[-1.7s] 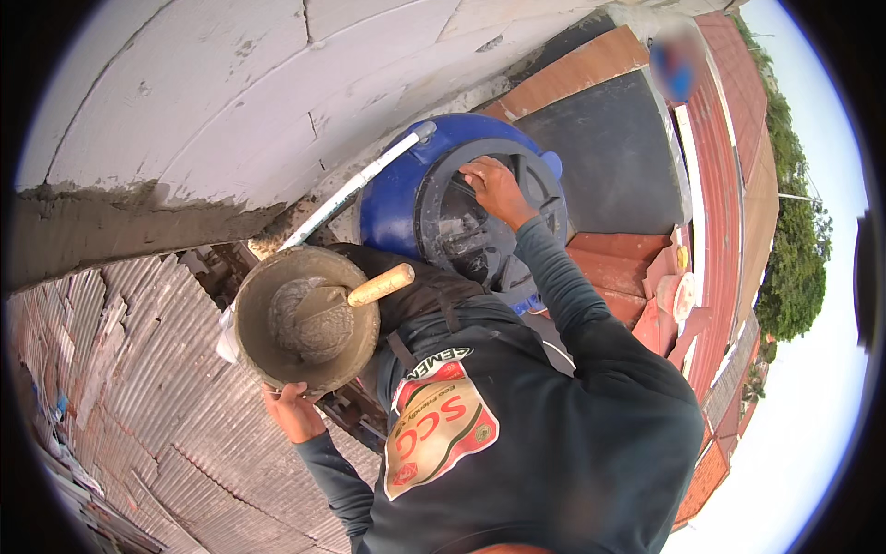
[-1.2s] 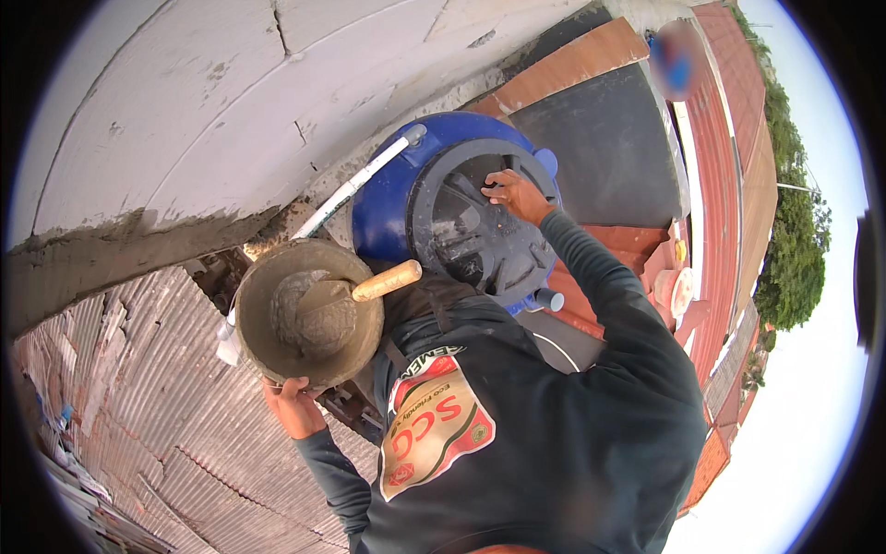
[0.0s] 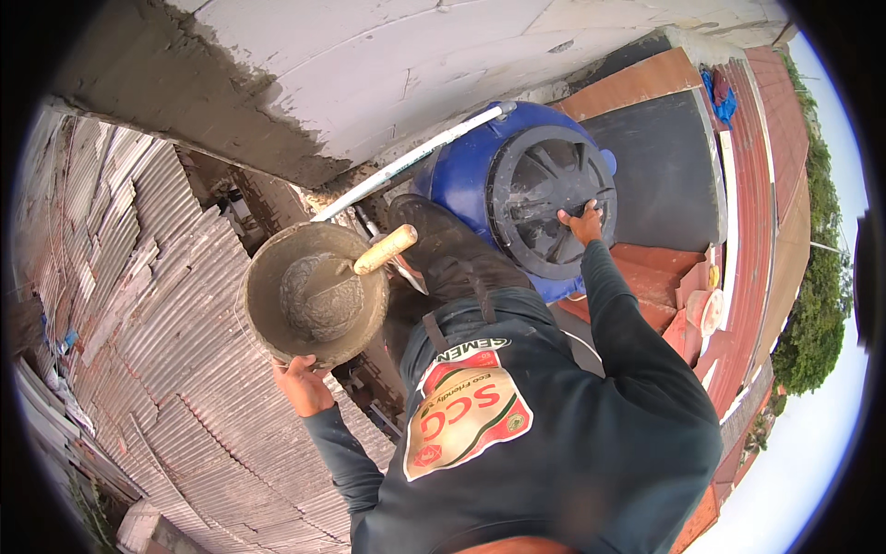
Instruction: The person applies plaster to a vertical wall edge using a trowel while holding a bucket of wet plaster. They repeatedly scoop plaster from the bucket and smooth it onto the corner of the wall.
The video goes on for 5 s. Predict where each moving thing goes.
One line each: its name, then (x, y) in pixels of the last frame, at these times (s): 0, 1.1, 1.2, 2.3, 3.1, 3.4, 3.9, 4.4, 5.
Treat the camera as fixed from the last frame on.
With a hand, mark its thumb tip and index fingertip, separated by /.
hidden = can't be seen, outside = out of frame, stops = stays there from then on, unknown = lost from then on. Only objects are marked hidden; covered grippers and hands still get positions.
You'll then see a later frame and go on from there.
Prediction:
round plaster bucket: (316, 296) (304, 295) (320, 283) (254, 313) (299, 272) (295, 258) (298, 267) (319, 242) (325, 235)
pointed trowel with wooden handle: (349, 267) (340, 269) (355, 261) (282, 293) (338, 250) (338, 237) (326, 238) (319, 205) (369, 212)
small metal corner trowel: hidden hidden hidden hidden hidden hidden (239, 339) (245, 325) (244, 322)
left hand: (306, 360)/(287, 339) (283, 357)/(269, 335) (283, 358)/(268, 335) (241, 379)/(234, 359) (279, 331)/(263, 310) (277, 323)/(260, 300) (301, 329)/(277, 311) (317, 296)/(295, 283) (330, 285)/(309, 279)
right hand: (555, 211)/(595, 198) (583, 199)/(591, 178) (580, 202)/(591, 184) (538, 203)/(581, 193) (546, 210)/(584, 194) (555, 193)/(569, 182) (355, 232)/(364, 206) (352, 205)/(353, 198) (390, 206)/(399, 192)

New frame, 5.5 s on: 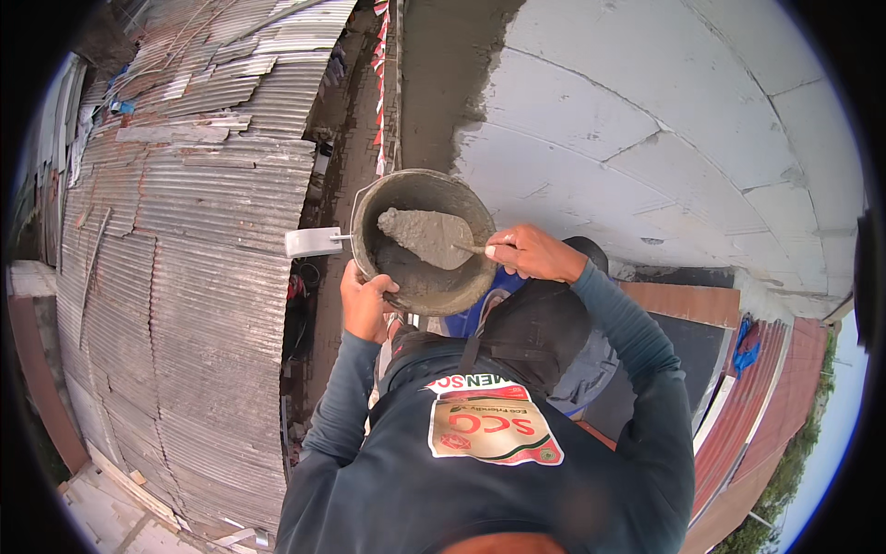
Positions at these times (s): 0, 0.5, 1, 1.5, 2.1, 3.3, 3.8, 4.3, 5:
round plaster bucket: (424, 242) (406, 245) (451, 200) (450, 185) (441, 206) (420, 228) (428, 220) (413, 242) (425, 205)
pointed trowel with wooden handle: (450, 242) (490, 223) outside (560, 7) outside (534, 80) outside (428, 195) outside
small metal corner trowel: (316, 242) (302, 237) (290, 253) (300, 252) (302, 248) (310, 244) (310, 245) stops
left hand: (389, 284)/(380, 259) (375, 287)/(363, 258) (415, 240)/(402, 218) (413, 222)/(402, 197) (412, 236)/(400, 218) (390, 261)/(379, 244) (397, 252)/(386, 235) (386, 268)/(375, 251) (394, 239)/(383, 224)
right hand: (490, 249)/(492, 258) (584, 195)/(572, 238) unknown

